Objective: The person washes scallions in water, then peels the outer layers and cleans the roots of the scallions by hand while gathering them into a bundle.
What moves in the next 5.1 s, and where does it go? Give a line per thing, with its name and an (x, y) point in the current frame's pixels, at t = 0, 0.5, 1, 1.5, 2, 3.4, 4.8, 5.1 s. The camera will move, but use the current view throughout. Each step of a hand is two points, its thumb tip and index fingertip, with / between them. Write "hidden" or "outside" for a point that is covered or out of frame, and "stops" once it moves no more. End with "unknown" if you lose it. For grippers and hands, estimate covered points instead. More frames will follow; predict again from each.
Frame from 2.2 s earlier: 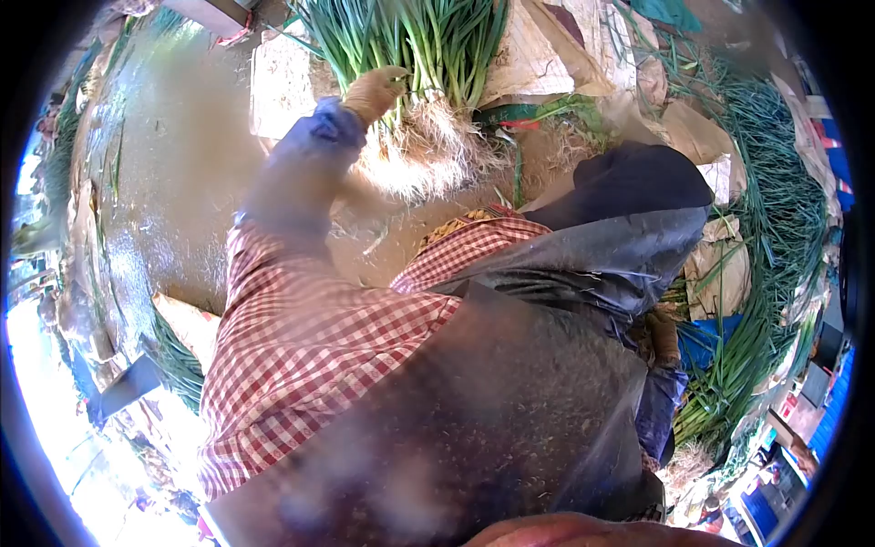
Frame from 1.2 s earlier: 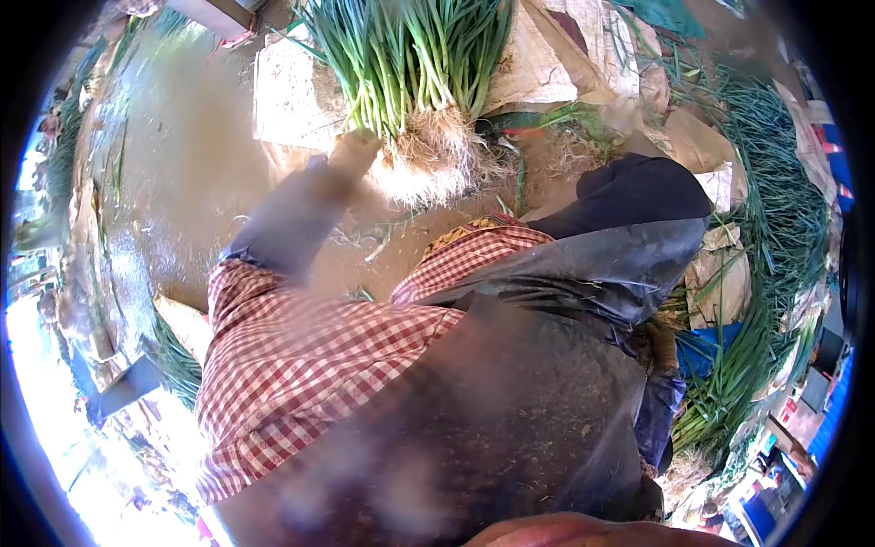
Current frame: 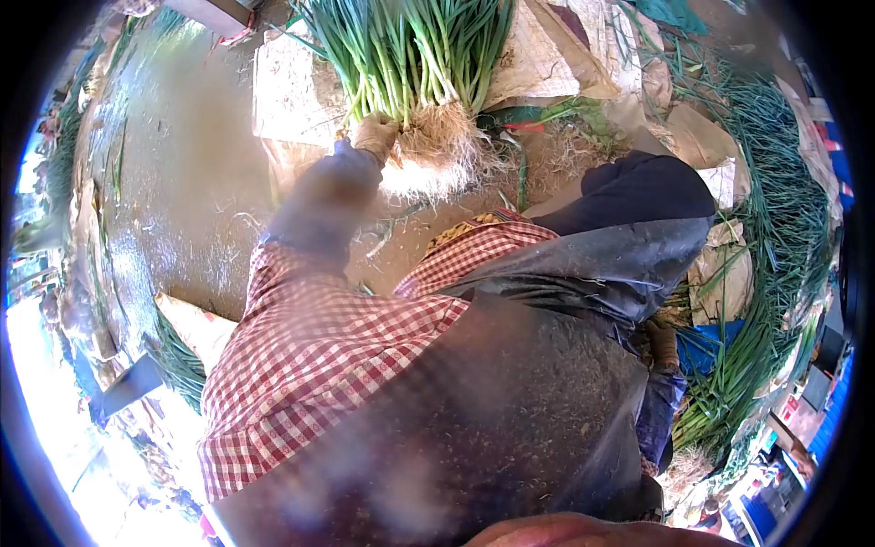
left hand: (398, 121)/(390, 125) (393, 131)/(391, 132) (372, 207)/(370, 197) (405, 148)/(393, 163) (385, 47)/(376, 20) outside (429, 94)/(425, 76) (443, 72)/(444, 55)
right hand: (647, 330)/(643, 322) (647, 328)/(646, 321) (648, 331)/(646, 326) (647, 331)/(643, 331) (646, 335)/(643, 335) (645, 346)/(641, 343) (639, 359)/(636, 351) (633, 356)/(632, 354)

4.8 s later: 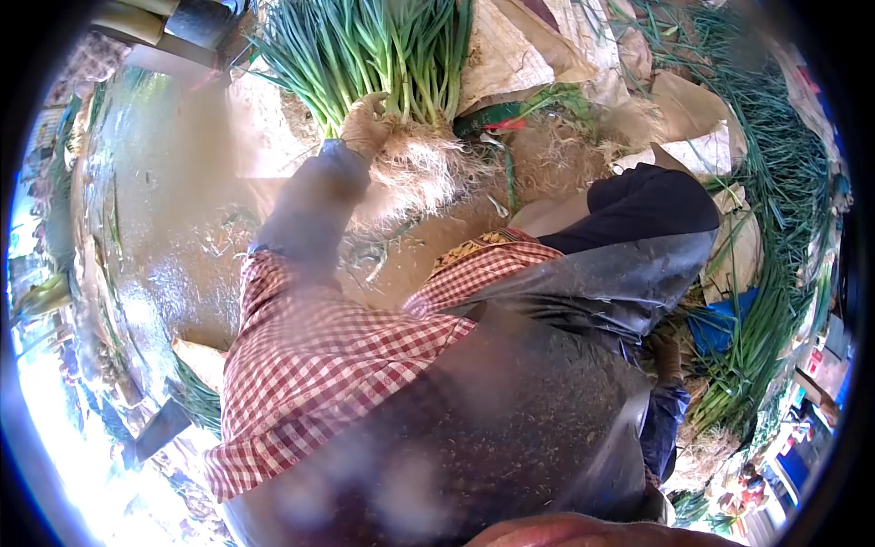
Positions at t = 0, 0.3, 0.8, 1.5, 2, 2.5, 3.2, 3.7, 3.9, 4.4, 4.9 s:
left hand: (397, 114)/(389, 95) (406, 88)/(404, 69) (371, 71)/(374, 73) (392, 65)/(382, 64) (365, 62)/(368, 62) (392, 183)/(397, 184) (403, 97)/(391, 95) (364, 82)/(355, 79) (414, 104)/(402, 105) (388, 89)/(389, 84) (374, 79)/(393, 74)
right hand: (654, 345)/(650, 337) (648, 342)/(647, 339) (644, 358)/(642, 343) (643, 356)/(639, 341) (646, 348)/(640, 338) (642, 358)/(641, 344) (642, 345)/(640, 342) (641, 346)/(642, 340) (639, 345)/(638, 340) (644, 355)/(639, 344) (639, 345)/(639, 340)

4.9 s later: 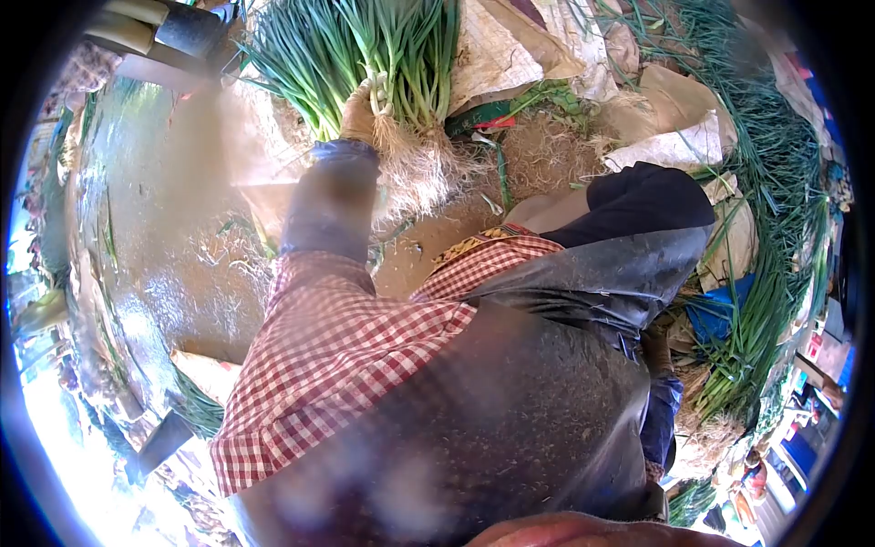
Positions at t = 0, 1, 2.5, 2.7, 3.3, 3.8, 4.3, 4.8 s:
left hand: (366, 81)/(384, 76) (344, 91)/(348, 94) (392, 217)/(389, 209) (522, 164)/(524, 145) (662, 410)/(670, 399) (640, 399)/(644, 389) (652, 399)/(655, 392) (641, 389)/(644, 377)
right hand: (639, 336)/(638, 332) (640, 339)/(637, 334) (690, 373)/(689, 368) (702, 389)/(702, 388) (706, 447)/(712, 440) (712, 305)/(722, 305) (630, 421)/(629, 414) (726, 388)/(732, 385)

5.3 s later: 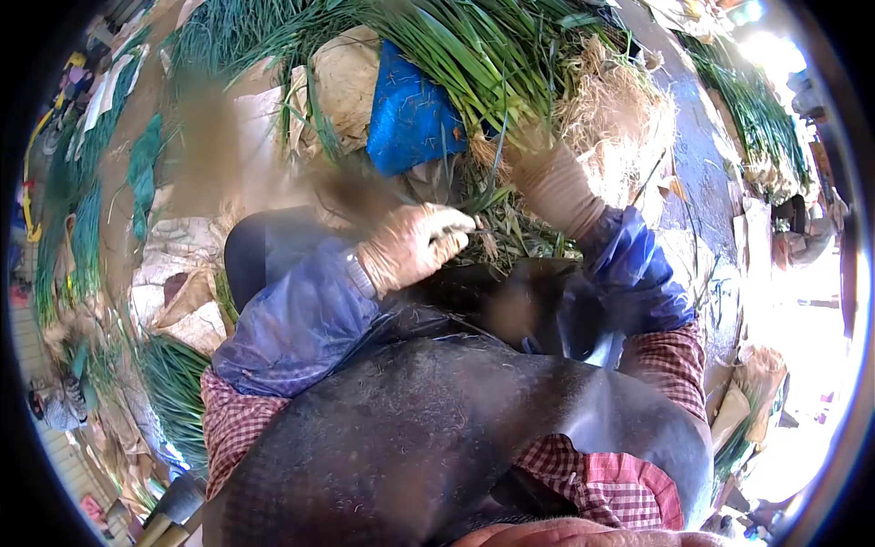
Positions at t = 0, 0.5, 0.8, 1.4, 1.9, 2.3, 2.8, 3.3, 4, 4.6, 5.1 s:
bunch of scallions with roots: hidden hidden (509, 111) (620, 168) (599, 183) (488, 180) (425, 152) (467, 227) (415, 199) (450, 225) (423, 206)
left hand: (467, 238)/(468, 224) (435, 202)/(442, 195) (407, 211)/(412, 202) (391, 214)/(396, 208) (425, 199)/(436, 197) (501, 226)/(516, 234) (445, 182)/(458, 185) (502, 287)/(527, 287) (444, 225)/(472, 233) (490, 292)/(503, 322) (446, 236)/(469, 254)
right hand: (527, 175)/(534, 175) (510, 236)/(505, 226) (543, 153)/(530, 123) (677, 222)/(682, 208) (639, 229)/(646, 206) (433, 321)/(426, 301) (639, 307)/(639, 289) (492, 210)/(470, 230) (753, 268)/(750, 242) (470, 180)/(455, 207) (537, 171)/(527, 171)

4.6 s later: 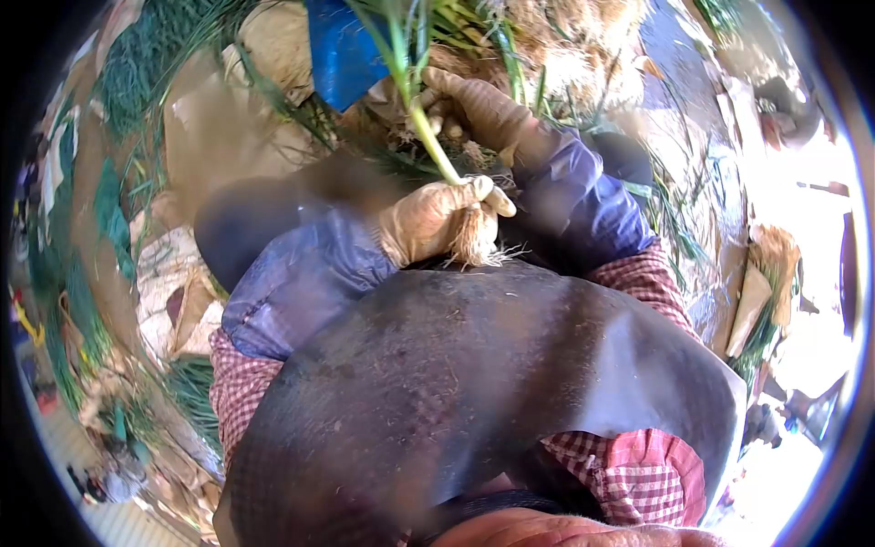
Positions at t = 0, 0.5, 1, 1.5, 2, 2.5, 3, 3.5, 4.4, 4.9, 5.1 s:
bunch of scallions with roots: (418, 120) (382, 108) (309, 87) (414, 115) (371, 111) (406, 125) (399, 114) (447, 129) (320, 87) (340, 90) (329, 92)
left hand: (482, 182)/(506, 213) (417, 133)/(447, 142) (355, 95)/(377, 77) (455, 152)/(467, 148) (408, 127)/(420, 119) (461, 178)/(473, 166) (444, 166)/(447, 156) (487, 239)/(492, 230) (371, 118)/(383, 98) (380, 114)/(395, 97) (367, 112)/(386, 95)
right hand: (429, 76)/(421, 109) (496, 36)/(486, 41) (541, 111)/(552, 121) (437, 122)/(439, 115) (475, 96)/(486, 109) (464, 76)/(455, 103) (454, 64)/(456, 70) outside outside (511, 10)/outside outside

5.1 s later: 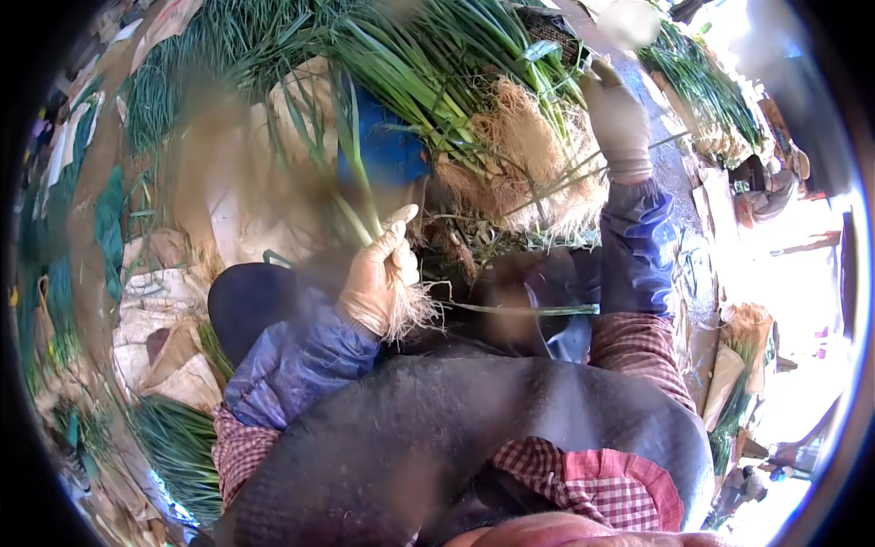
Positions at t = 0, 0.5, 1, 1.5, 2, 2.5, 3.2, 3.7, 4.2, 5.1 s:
bunch of scallions with roots: (364, 198) (364, 202) (400, 208) (384, 210) (394, 212) (376, 206) (388, 206) (385, 205) (384, 211) (338, 197)
left hand: (396, 226)/(412, 211) (405, 231)/(416, 216) (434, 245)/(445, 237) (418, 247)/(435, 238) (420, 249)/(438, 241) (399, 232)/(426, 229) (431, 260)/(434, 243) (420, 254)/(426, 234) (421, 258)/(425, 244) (380, 220)/(391, 200)
right hand: (579, 82)/(586, 75) (597, 183)/(609, 193) (428, 196)/(427, 192) (446, 157)/(431, 165) (475, 161)/(462, 166) (504, 228)/(518, 206) (431, 208)/(429, 190) (443, 255)/(432, 244) (426, 250)/(415, 234) (463, 265)/(457, 251)

